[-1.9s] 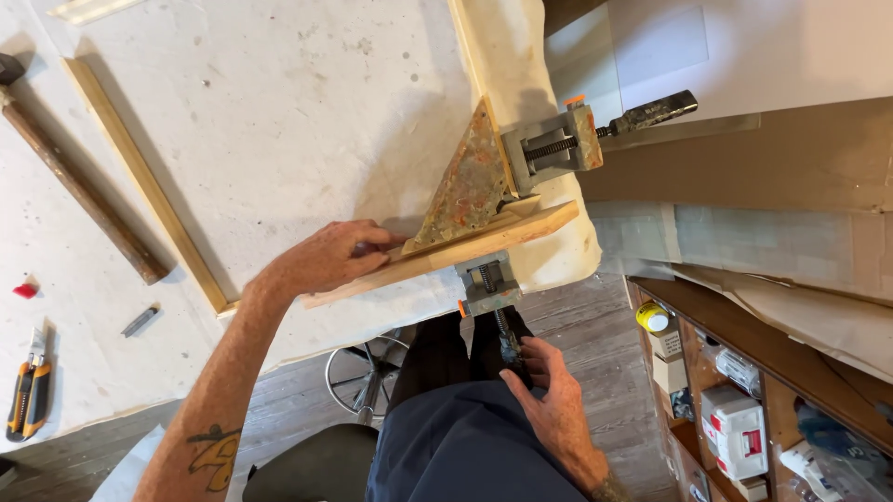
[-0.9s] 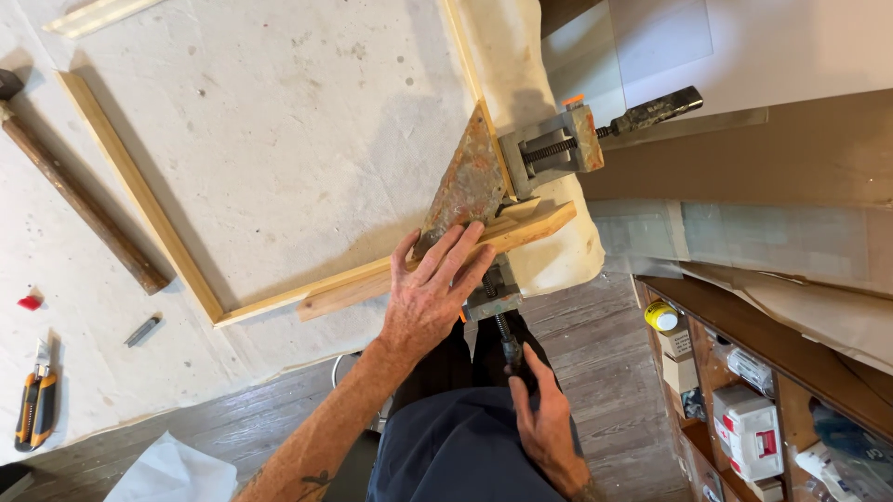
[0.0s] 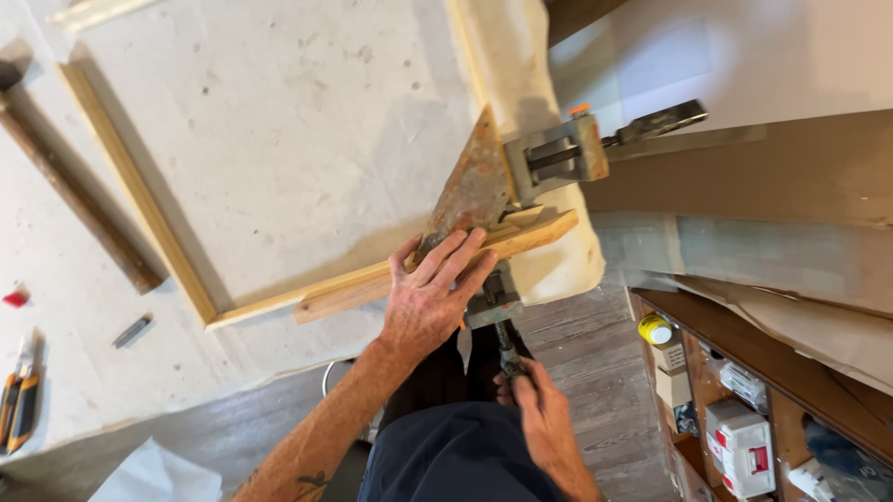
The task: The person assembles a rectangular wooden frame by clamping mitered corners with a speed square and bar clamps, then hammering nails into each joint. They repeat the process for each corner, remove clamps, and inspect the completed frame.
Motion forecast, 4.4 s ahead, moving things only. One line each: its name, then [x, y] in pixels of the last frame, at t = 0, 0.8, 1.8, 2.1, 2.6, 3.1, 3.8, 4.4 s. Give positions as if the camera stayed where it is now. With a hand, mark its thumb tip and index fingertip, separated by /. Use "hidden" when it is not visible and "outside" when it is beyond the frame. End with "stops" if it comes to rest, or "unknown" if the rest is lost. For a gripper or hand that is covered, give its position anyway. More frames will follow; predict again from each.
L-shaped wooden frame half: [460, 28] [460, 28] outside outside outside stops
left hand: [462, 272]/[492, 253] [505, 263]/[513, 213] [512, 248]/[514, 226] [514, 245]/[517, 220] [516, 251]/[510, 216] [515, 255]/[511, 215] [507, 246]/[507, 221] [511, 244]/[505, 224]
right hand: [519, 374]/[505, 360] [566, 235]/[569, 220] [451, 11]/outside [458, 12]/outside [655, 151]/[650, 109] [643, 105]/[667, 162] [657, 150]/[653, 106] [655, 168]/[626, 126]

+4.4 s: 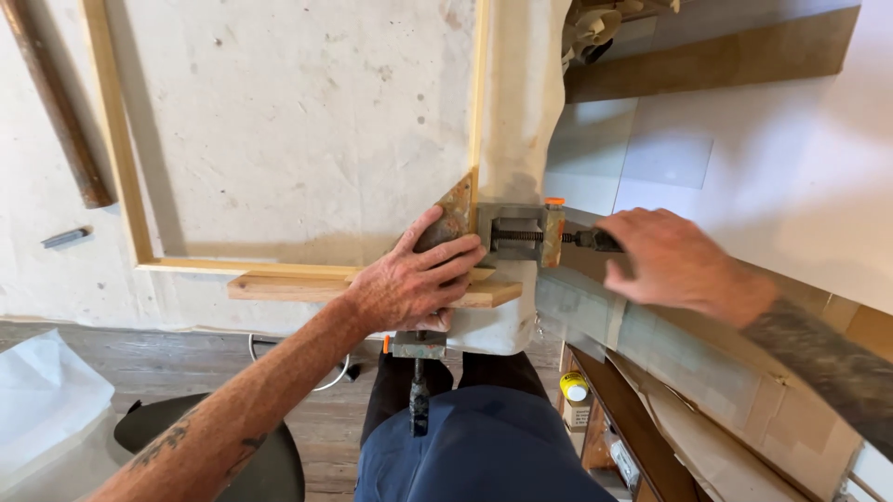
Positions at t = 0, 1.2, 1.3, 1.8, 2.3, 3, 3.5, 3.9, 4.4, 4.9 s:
short scrap wood strip: [349, 290] [349, 290] [349, 290] [349, 290] [349, 290] [392, 299] [366, 296] stops
L-shaped wooden frame half: [145, 264] [145, 264] [145, 264] [145, 264] [145, 264] [165, 246] [171, 247] [175, 247] [182, 248] [184, 251]
black clamp screw handle: [419, 406] [419, 406] [423, 398] [424, 386] [433, 418] stops
left hand: [453, 296]/[455, 277] [452, 307]/[470, 266] [452, 307]/[467, 268] [455, 303]/[460, 271] [456, 306]/[471, 275] [329, 278]/[346, 274] stops
right hand: [605, 275]/[598, 225] [534, 366]/[503, 387] [466, 386]/[434, 385] [399, 374]/[423, 384] [402, 405]/[471, 403] [400, 316]/[501, 308] [409, 310]/[464, 304] [415, 309]/[459, 303] stops

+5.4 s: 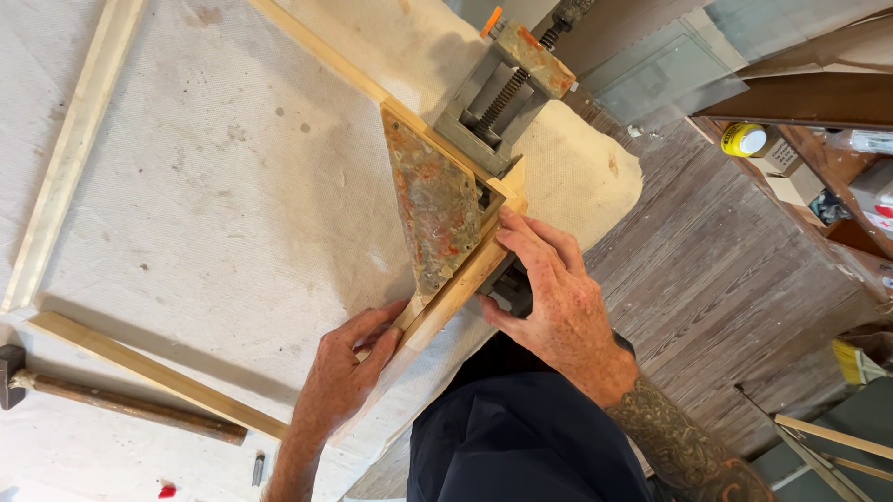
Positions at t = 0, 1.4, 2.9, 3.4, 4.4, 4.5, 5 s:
short scrap wood strip: [434, 314] [444, 329] [466, 308] [447, 314] stops
black clamp screw handle: [617, 343] [617, 343] [617, 343] [617, 343] [590, 336] stops
left hand: [395, 330]/[410, 305] [485, 258]/[525, 199] [515, 247]/[508, 209] [498, 259]/[496, 208] [494, 260]/[487, 212] [493, 257]/[493, 209] [501, 274]/[511, 201]
right hand: [488, 291]/[500, 235] [488, 283]/[514, 226] [494, 289]/[527, 242] [573, 348]/[596, 289] [605, 337]/[576, 327] [606, 337]/[573, 329] [605, 337]/[578, 350]

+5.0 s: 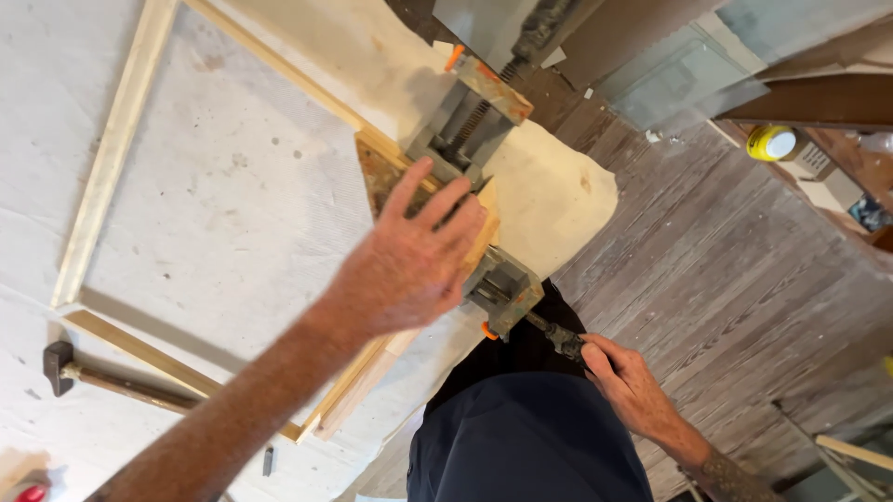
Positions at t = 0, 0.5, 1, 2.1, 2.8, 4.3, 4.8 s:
strip of metal nails: [268, 460] [268, 460] [268, 460] [268, 460] [268, 460] [268, 460] [267, 482]
black clamp screw handle: [575, 347] [574, 347] [552, 326] [575, 346] stops
left hand: [475, 286]/[483, 218] [456, 333]/[417, 310] [448, 271]/[410, 221] [526, 229]/[491, 214] [509, 192]/[476, 173] [341, 482]/[342, 475] [277, 480]/[264, 482]
right hand: [587, 349]/[564, 360] [554, 360]/[567, 334] [535, 359]/[573, 360] [683, 208]/[670, 192] [697, 124]/[685, 115] unknown

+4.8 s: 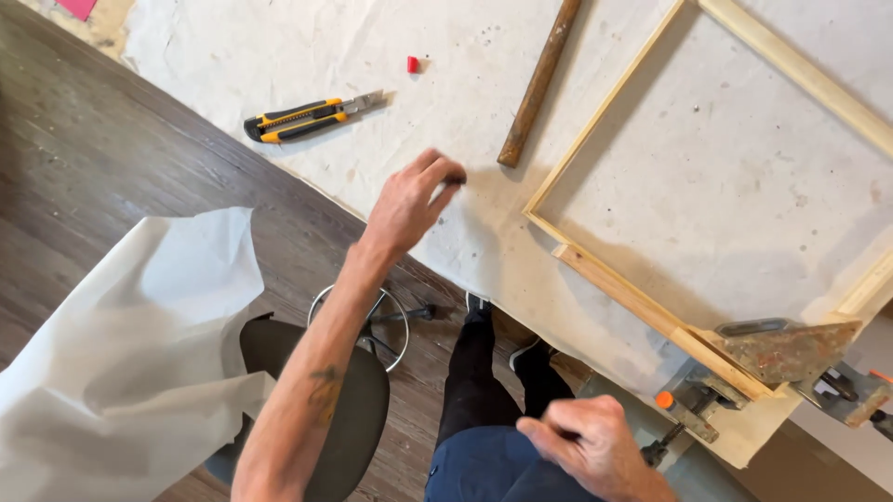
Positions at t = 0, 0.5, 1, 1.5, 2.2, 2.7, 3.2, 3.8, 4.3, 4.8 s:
strip of metal nails: [453, 179] [506, 327] [530, 355] [551, 365] [548, 362] [496, 245] [481, 266] stops
small single nail: hidden hidden hidden hidden [569, 365] [597, 324] [556, 338] [535, 364] [495, 362] [436, 341]
left hand: [461, 192]/[464, 180] [510, 345]/[523, 290] [538, 369]/[543, 321] [557, 381]/[551, 333] [552, 368]/[556, 336] [501, 261]/[508, 245] [545, 342]/[550, 338] [504, 356]/[506, 368] [414, 356]/[403, 337] [416, 350]/[418, 331]
right hand: [523, 427]/[541, 445] [519, 337]/[511, 321] [538, 362]/[541, 355] [555, 381]/[568, 367] [571, 369]/[587, 367] [599, 333]/[594, 323] [563, 343]/[564, 357] [541, 368]/[549, 391] [500, 363]/[502, 376] [446, 343]/[446, 345]

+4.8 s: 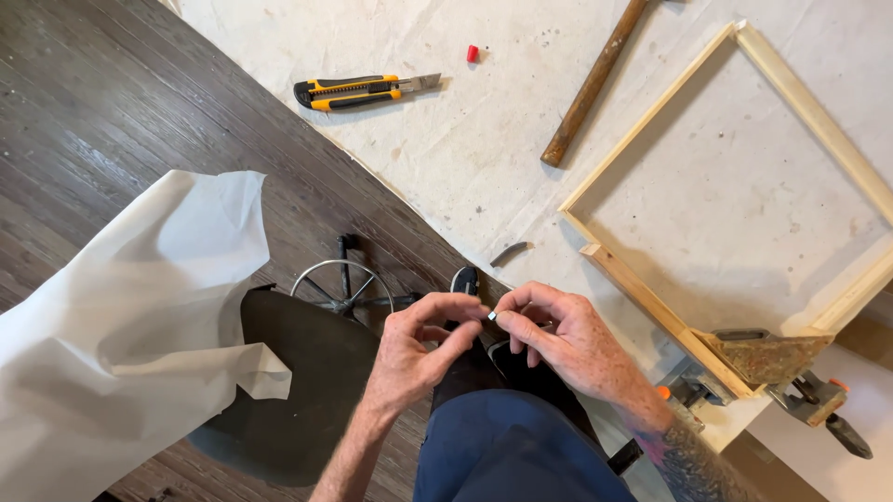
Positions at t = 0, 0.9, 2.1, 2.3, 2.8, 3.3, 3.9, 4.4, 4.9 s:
wooden-handled hammer: [606, 61] [612, 66] [831, 358] [826, 356] [800, 350] [807, 354] [797, 355] [830, 468] [774, 456]
small single nail: [493, 315] [495, 301] [779, 394] [780, 395] [770, 394] [772, 397] [770, 396] [771, 398] hidden
left hand: [477, 321]/[480, 304] [492, 296]/[494, 295] [767, 394]/[764, 397] [770, 392]/[766, 397] [767, 392]/[765, 396] [768, 393]/[769, 399] [768, 394]/[767, 399] [758, 393]/[763, 400] [757, 390]/[766, 399]
right hand: [504, 317]/[499, 320] [566, 102]/[613, 69] [785, 395]/[805, 414] [781, 394]/[803, 413] [769, 392]/[793, 411] [772, 389]/[796, 411] [770, 389]/[789, 407] outside/[809, 488] outside/[790, 482]

